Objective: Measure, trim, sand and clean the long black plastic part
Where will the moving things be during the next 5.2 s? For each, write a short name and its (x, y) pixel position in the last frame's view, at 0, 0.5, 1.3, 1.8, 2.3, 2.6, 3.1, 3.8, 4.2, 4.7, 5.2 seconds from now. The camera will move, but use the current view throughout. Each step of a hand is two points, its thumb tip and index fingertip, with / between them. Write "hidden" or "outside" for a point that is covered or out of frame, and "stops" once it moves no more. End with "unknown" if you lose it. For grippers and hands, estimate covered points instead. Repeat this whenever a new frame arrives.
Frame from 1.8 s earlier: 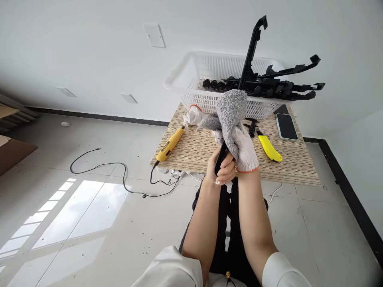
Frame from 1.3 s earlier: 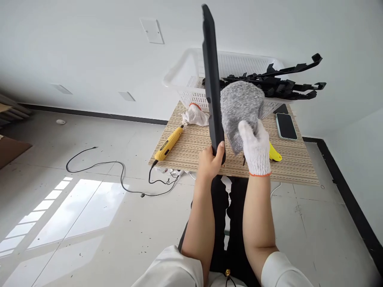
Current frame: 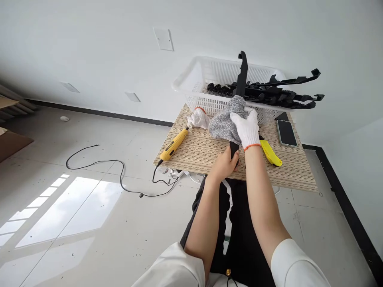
long black plastic part: (240, 93) (238, 95) (234, 94) (230, 98) (228, 104) (231, 107) (226, 101) (218, 103) (213, 111) (219, 115) (221, 121)
gray cleaning cloth: (226, 121) (224, 125) (225, 123) (224, 127) (223, 134) (225, 138) (220, 132) (200, 145) stops
black caliper: (257, 132) (257, 132) (257, 132) (257, 132) (257, 132) (257, 132) (257, 132) (257, 132) (254, 133) (245, 138) (249, 118)
left hand: (239, 152)/(238, 154) (239, 152)/(235, 158) (238, 152)/(234, 157) (236, 152)/(235, 159) (235, 154)/(235, 161) (235, 157)/(236, 159) (235, 156)/(233, 159) (224, 156)/(225, 151) (227, 158)/(235, 144) (220, 150)/(222, 143) (231, 145)/(226, 148)
right hand: (232, 115)/(242, 110) (230, 118)/(231, 117) (238, 115)/(232, 117) (231, 123)/(227, 120) (230, 131)/(230, 126) (226, 135)/(227, 134) (224, 128)/(227, 131) (243, 131)/(247, 132) (246, 143)/(251, 140) (242, 145)/(243, 144) (246, 125)/(246, 118)

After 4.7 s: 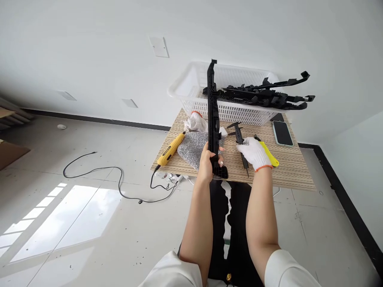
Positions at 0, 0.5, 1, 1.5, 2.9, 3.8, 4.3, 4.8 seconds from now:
long black plastic part: (213, 118) (216, 124) (220, 124) (223, 125) (220, 125) (208, 121) stops
black caliper: (240, 140) (240, 120) (236, 117) (238, 116) (236, 115) (231, 153) stops
left hand: (216, 153)/(217, 146) (227, 147)/(222, 150) (231, 151)/(225, 153) (230, 152)/(226, 153) (228, 152)/(224, 154) (211, 143)/(214, 146) (211, 143)/(216, 142) (211, 143)/(211, 140)
right hand: (238, 147)/(239, 145) (240, 127)/(241, 120) (235, 126)/(239, 120) (235, 124)/(239, 126) (235, 126)/(238, 118) (233, 165)/(239, 163) (232, 163)/(235, 162) (232, 163)/(236, 160)

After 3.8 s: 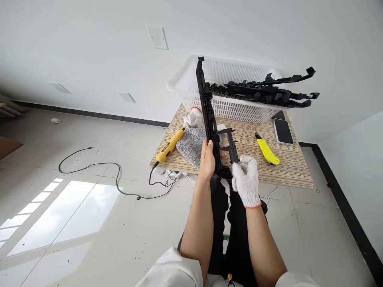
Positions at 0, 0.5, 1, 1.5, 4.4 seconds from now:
long black plastic part: (209, 117) (209, 116) (208, 116) (207, 116) (215, 70)
black caliper: (233, 151) (232, 150) (232, 149) (231, 149) (247, 141)
left hand: (211, 140)/(215, 143) (211, 140)/(216, 140) (211, 140)/(211, 137) (211, 140)/(210, 138) (187, 141)/(191, 134)
right hand: (234, 163)/(239, 161) (233, 161)/(236, 160) (233, 161)/(236, 158) (232, 162)/(234, 156) (214, 59)/(212, 67)

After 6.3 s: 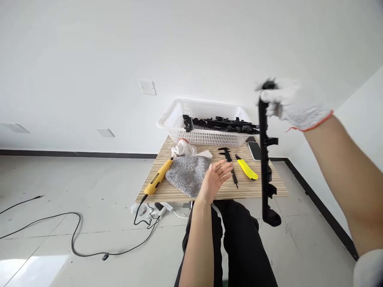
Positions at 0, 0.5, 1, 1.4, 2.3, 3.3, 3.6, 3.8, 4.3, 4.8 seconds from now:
long black plastic part: (265, 155) (217, 157) (205, 157) (214, 157) (212, 168) (219, 161) stops
black caliper: (229, 160) (229, 160) (229, 160) (225, 161) (263, 128) (235, 107) (233, 107) (234, 107) (234, 107) (229, 107)
left hand: (211, 162)/(225, 161) (213, 165)/(225, 176) (200, 165)/(214, 175) (208, 165)/(221, 175) (222, 176)/(221, 173) (226, 169)/(226, 180) stops
right hand: (261, 95)/(257, 88) (247, 98)/(247, 98) (232, 163)/(235, 161) (229, 171)/(230, 170) (263, 142)/(261, 144) (245, 104)/(253, 119) (248, 111)/(252, 119) (246, 105)/(256, 117) (249, 107)/(253, 112) (238, 104)/(253, 118)

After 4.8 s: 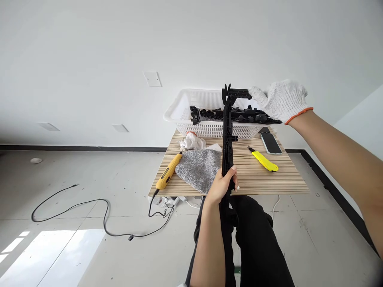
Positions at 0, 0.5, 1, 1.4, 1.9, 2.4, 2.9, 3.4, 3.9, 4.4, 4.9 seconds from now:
black caliper: (241, 93) (241, 91) (250, 97) (242, 109) (244, 108) (247, 109) (245, 108) (242, 116) (242, 119) (243, 123) (240, 136)
right hand: (252, 88)/(269, 105) (251, 84)/(267, 104) (265, 101)/(265, 109) (256, 105)/(260, 108) (256, 103)/(263, 112) (262, 106)/(263, 110) (258, 102)/(262, 108) (258, 116)/(261, 123) (259, 119)/(261, 123) (258, 121)/(262, 128) (255, 134)/(260, 140)

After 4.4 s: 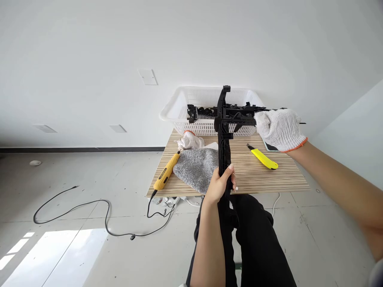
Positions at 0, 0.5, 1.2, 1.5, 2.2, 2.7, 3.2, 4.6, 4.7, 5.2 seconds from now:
long black plastic part: (224, 151) (224, 153) (223, 155) (225, 157) (224, 166) (224, 168) (221, 163) (228, 133) stops
black caliper: (242, 120) (239, 134) (239, 134) (239, 135) (238, 134) (238, 138) (235, 141) (244, 120) (244, 121) (245, 126)
left hand: (235, 163)/(234, 175) (234, 162)/(233, 172) (232, 161)/(234, 172) (232, 161)/(235, 171) (227, 167)/(234, 166) (228, 168)/(234, 165) (225, 168)/(230, 166) (238, 172)/(238, 174) stops
right hand: (258, 118)/(262, 125) (255, 132)/(260, 138) (255, 132)/(256, 134) (257, 130)/(256, 134) (252, 130)/(253, 124) (250, 133)/(252, 136) (241, 135)/(249, 146) (265, 118)/(257, 116) (263, 116)/(258, 114) (259, 116)/(265, 123)

